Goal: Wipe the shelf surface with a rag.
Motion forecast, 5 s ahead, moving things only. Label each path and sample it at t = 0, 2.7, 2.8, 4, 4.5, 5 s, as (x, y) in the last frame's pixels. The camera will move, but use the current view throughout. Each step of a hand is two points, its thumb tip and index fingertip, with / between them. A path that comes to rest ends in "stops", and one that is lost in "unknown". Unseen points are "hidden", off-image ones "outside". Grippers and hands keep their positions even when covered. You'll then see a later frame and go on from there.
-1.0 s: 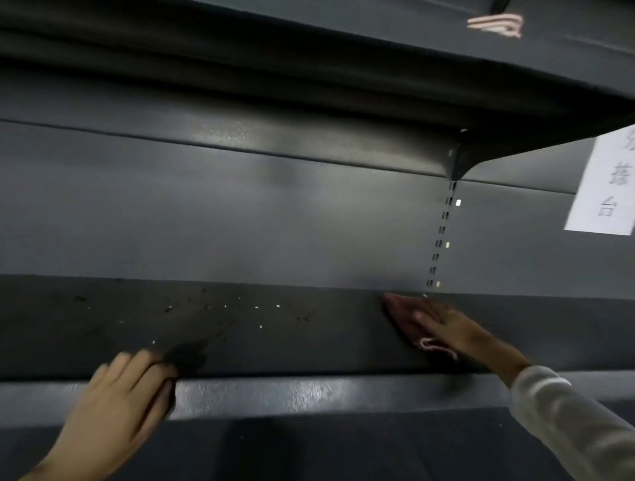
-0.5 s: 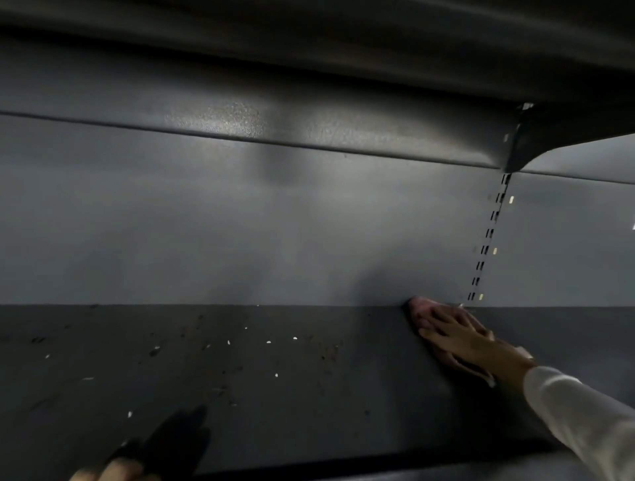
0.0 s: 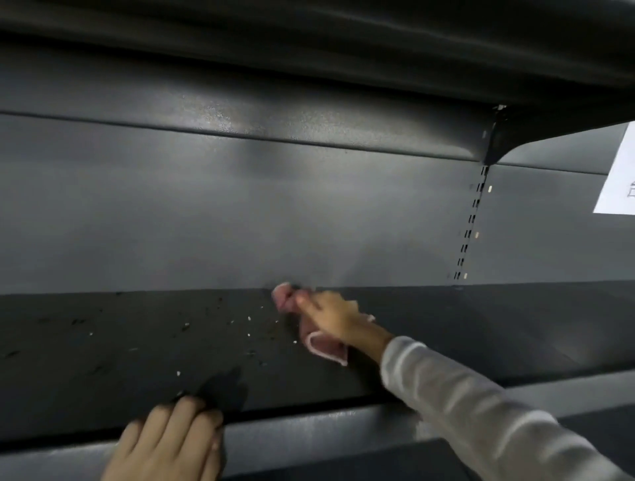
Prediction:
pink rag with white trim: hidden (249, 335) (311, 307) (279, 345) (177, 339) (196, 306)

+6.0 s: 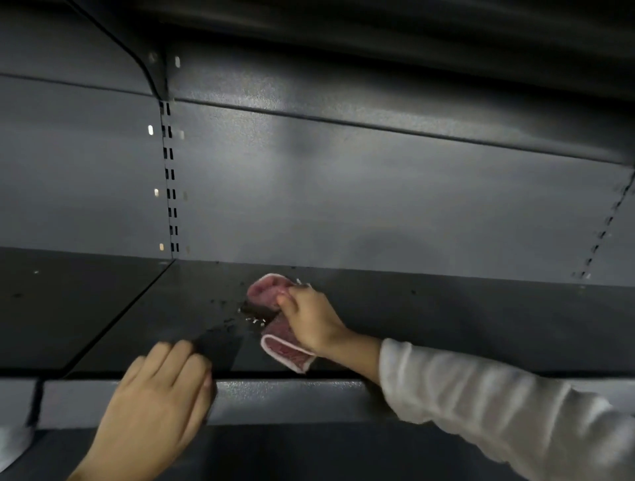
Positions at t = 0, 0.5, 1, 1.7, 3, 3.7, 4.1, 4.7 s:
pink rag with white trim: (283, 321) (383, 287) (359, 284) (277, 279) (322, 317) (313, 321) (299, 308) (226, 318)
left hand: (214, 356)/(202, 367) (202, 366)/(200, 364) (204, 352)/(199, 363) (169, 350)/(164, 358) (88, 361)/(81, 375) (49, 381)/(65, 380) (17, 375)/(38, 361) outside/(8, 361)
right hand: (283, 290)/(272, 296) (379, 275)/(367, 274) (358, 267)/(357, 271) (270, 261)/(271, 273) (312, 305)/(306, 294) (292, 315)/(303, 312) (299, 284)/(301, 281) (229, 286)/(220, 278)

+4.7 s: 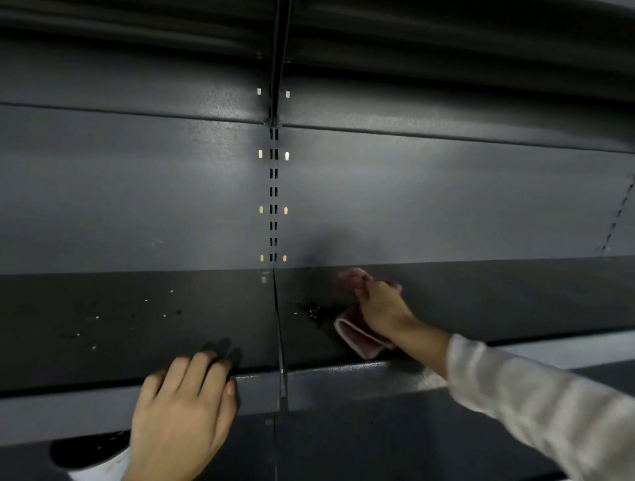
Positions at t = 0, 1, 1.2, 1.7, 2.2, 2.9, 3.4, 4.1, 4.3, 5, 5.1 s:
pink rag with white trim: (361, 312) (333, 281) (244, 298) (315, 279) (298, 281) (224, 319) (166, 323) (188, 287) (114, 309) (84, 318) (136, 289)
left hand: (234, 367)/(224, 364) (218, 363)/(216, 362) (218, 366)/(216, 354) (210, 374)/(207, 361) (198, 362)/(196, 366) (84, 384)/(100, 374) outside/(22, 392) outside/(15, 385) outside/(3, 381) outside outside
right hand: (362, 285)/(344, 279) (318, 282)/(319, 281) (238, 286)/(240, 291) (309, 276)/(298, 273) (298, 265)/(283, 268) (228, 291)/(213, 287) (143, 337)/(146, 322) (167, 282)/(168, 282) (101, 293)/(110, 298) (70, 300)/(72, 316) (123, 268)/(96, 273)

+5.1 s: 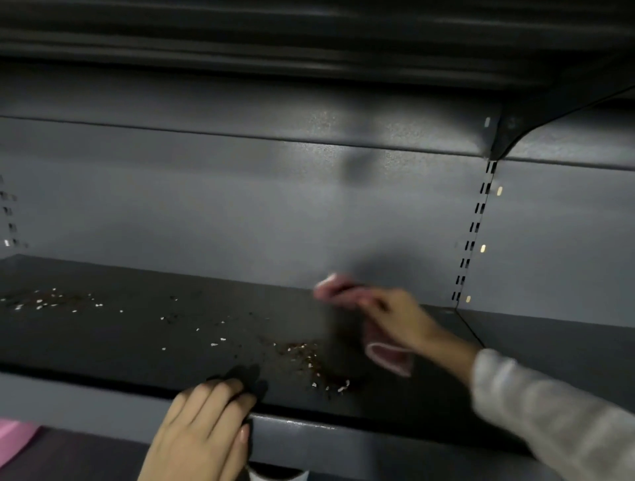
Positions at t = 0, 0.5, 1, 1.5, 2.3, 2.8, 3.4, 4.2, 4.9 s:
pink rag with white trim: (369, 319) (317, 341) (410, 367) (316, 323) (339, 307) (198, 315) (263, 337) (170, 326) (172, 301)
left hand: (255, 405)/(258, 386) (210, 395)/(224, 393) (139, 389)/(171, 388) (132, 391)/(146, 378) (107, 362)/(126, 381) (110, 365)/(115, 386) (71, 377)/(76, 384) (2, 379)/(26, 375) outside/(1, 362)
right hand: (355, 295)/(333, 298) (312, 334)/(299, 329) (380, 362)/(390, 341) (305, 323)/(308, 305) (327, 289)/(323, 287) (193, 304)/(192, 308) (249, 336)/(246, 312) (143, 342)/(167, 320) (160, 311)/(160, 296)

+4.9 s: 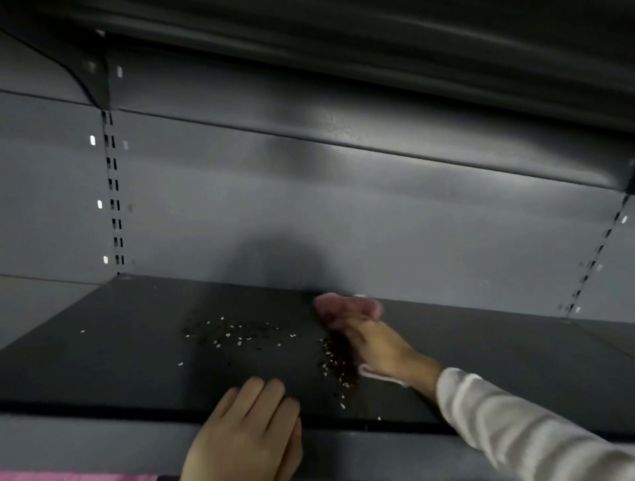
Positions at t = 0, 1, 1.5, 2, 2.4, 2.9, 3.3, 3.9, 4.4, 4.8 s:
pink rag with white trim: (352, 325) (396, 327) (278, 349) (399, 312) (298, 322) (294, 321) (375, 365) (285, 344) (209, 341) (237, 312)
left hand: (292, 400)/(282, 415) (241, 410)/(233, 423) (244, 409)/(237, 417) (214, 400)/(208, 416) (214, 390)/(206, 409) (141, 397)/(143, 414) (84, 421)/(93, 424) (57, 415)/(63, 421) (1, 404)/(13, 408) outside
right hand: (346, 337)/(331, 320) (390, 301)/(370, 305) (271, 349)/(253, 349) (385, 306)/(384, 305) (291, 305)/(273, 313) (279, 320)/(275, 321) (372, 347)/(371, 345) (282, 320)/(274, 320) (217, 314)/(200, 318) (228, 311)/(225, 309)

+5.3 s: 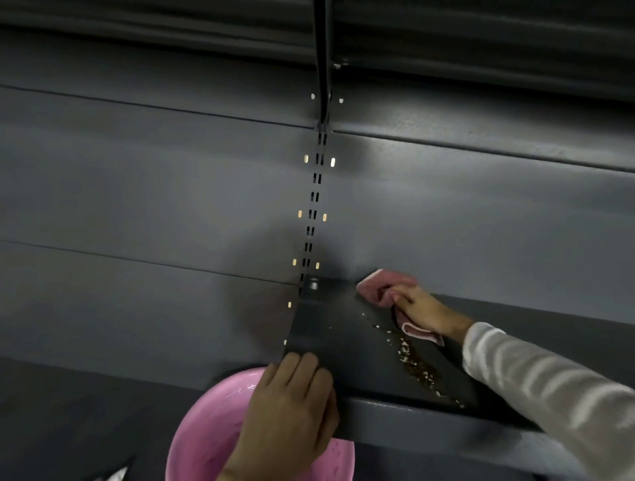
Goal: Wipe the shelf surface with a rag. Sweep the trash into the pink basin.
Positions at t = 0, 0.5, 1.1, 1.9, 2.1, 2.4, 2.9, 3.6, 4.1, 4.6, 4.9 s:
pink rag with white trim: (396, 301) (362, 294) (347, 317) (425, 335) (521, 345) (462, 351) (455, 338) (397, 311) (370, 314) (397, 326) (431, 344)
left hand: (328, 384)/(317, 391) (326, 384)/(317, 390) (326, 382)/(318, 388) (323, 384)/(314, 386) (323, 382)/(314, 385) (327, 395)/(319, 396) (326, 396)/(319, 400) (330, 403)/(321, 398) (331, 400)/(320, 398) (266, 380)/(277, 348) (195, 413)/(174, 394)
right hand: (393, 298)/(384, 305) (363, 286)/(350, 295) (342, 290)/(332, 296) (428, 298)/(413, 302) (520, 311)/(502, 316) (451, 355)/(437, 338) (447, 322)/(438, 332) (413, 307)/(386, 303) (380, 306)/(352, 301) (412, 315)/(379, 302) (428, 350)/(417, 322)

